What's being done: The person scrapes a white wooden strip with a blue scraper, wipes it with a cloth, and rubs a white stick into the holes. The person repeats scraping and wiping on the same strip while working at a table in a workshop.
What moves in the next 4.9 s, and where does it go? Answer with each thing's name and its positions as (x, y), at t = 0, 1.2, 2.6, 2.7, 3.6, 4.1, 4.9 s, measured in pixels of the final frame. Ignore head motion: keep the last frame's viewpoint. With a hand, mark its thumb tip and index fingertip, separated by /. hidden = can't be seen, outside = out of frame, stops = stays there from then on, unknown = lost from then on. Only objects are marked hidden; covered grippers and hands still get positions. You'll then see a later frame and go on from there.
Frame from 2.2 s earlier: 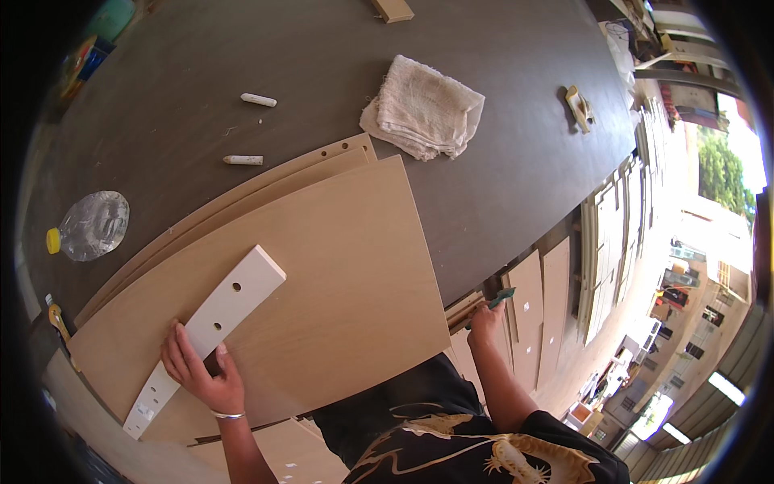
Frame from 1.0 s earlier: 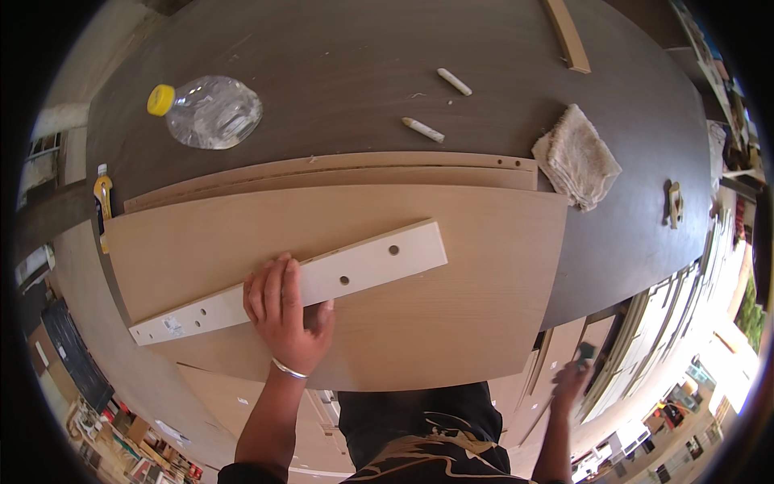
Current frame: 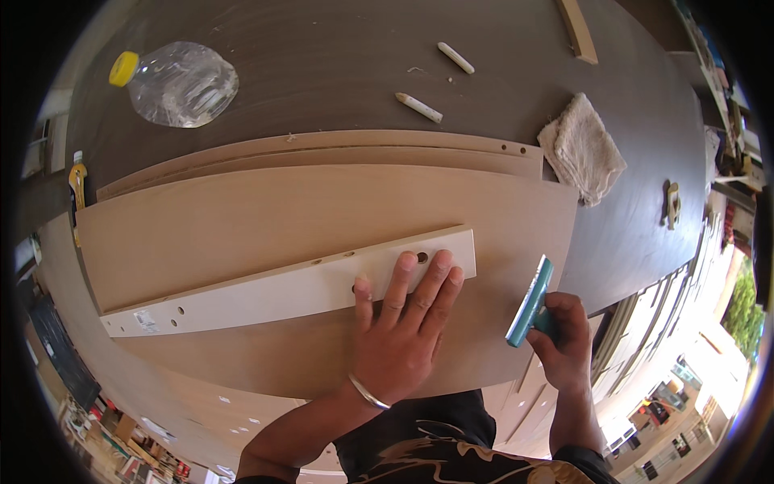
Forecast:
white wooden strip with holes: (302, 288) (314, 293) (321, 293) (320, 293) (244, 302) (249, 301) (362, 267)
blue-green scraper: (533, 306) (517, 341) (506, 334) (505, 333) (466, 341) (481, 335) (597, 239)
left hand: (436, 315)/(447, 270) (441, 289)/(444, 244) (344, 310)/(352, 286) (344, 310)/(352, 286) (346, 309)/(325, 269) (354, 311)/(327, 268) (347, 299)/(318, 251)
right hand: (527, 332)/(543, 301) (508, 361)/(525, 334) (504, 355)/(517, 328) (503, 355)/(516, 328) (492, 358)/(485, 338) (513, 359)/(490, 334) (590, 257)/(603, 242)

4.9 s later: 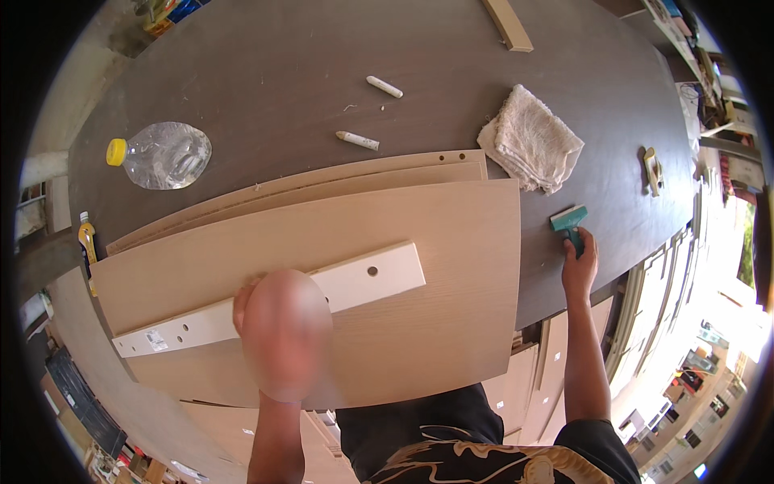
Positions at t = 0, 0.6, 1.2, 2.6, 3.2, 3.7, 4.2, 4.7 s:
white wooden strip with holes: (333, 287) (275, 290) (272, 276) (288, 284) (299, 283) (310, 286) (313, 282) (319, 283)
off-white cloth: (531, 140) (538, 127) (577, 231) (513, 131) stops
white wax stick: (385, 86) (385, 86) (385, 86) (385, 86) (443, 223) (426, 234) (414, 232) (417, 232)
left hand: (323, 315)/(291, 277) (274, 294)/(263, 275) (298, 287)/(260, 250) (316, 303)/(279, 259) (290, 285)/(277, 263) (284, 290)/(269, 267) (289, 285)/(272, 266) (290, 292)/(274, 267)
right hand: (570, 243)/(580, 226) (532, 147)/(536, 135) (607, 253)/(603, 231) (436, 105)/(443, 83) (449, 224)/(433, 204) (432, 241)/(411, 223) (430, 238)/(405, 223) (440, 238)/(409, 222)

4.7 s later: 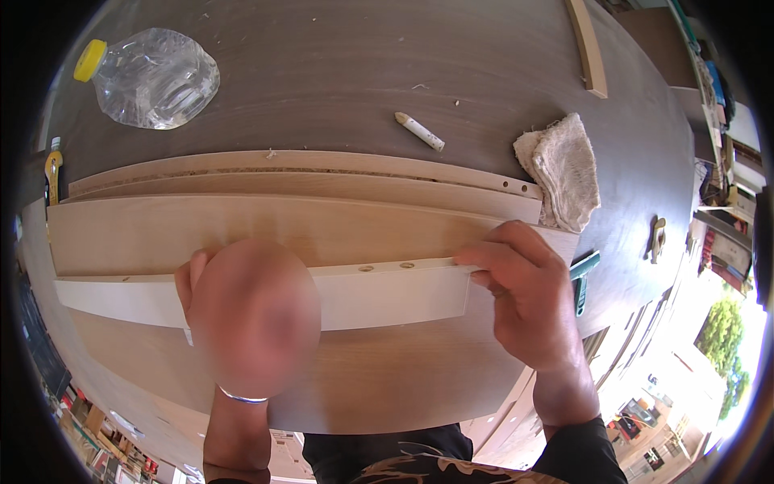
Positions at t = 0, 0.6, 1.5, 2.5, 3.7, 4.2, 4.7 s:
white wax stick: (472, 269) (473, 270) (467, 273) (458, 277) (416, 279) (409, 280) (478, 261)
left hand: (286, 300)/(272, 267) (290, 303)/(278, 269) (292, 306)/(286, 271) (293, 295)/(288, 276) (298, 297)/(295, 275) (298, 294)/(296, 272) (298, 298)/(299, 267)
right hand: (491, 279)/(468, 257) (494, 280)/(469, 259) (492, 284)/(463, 263) (473, 278)/(448, 257) (435, 294)/(402, 264) (435, 289)/(400, 267) (491, 271)/(464, 245)

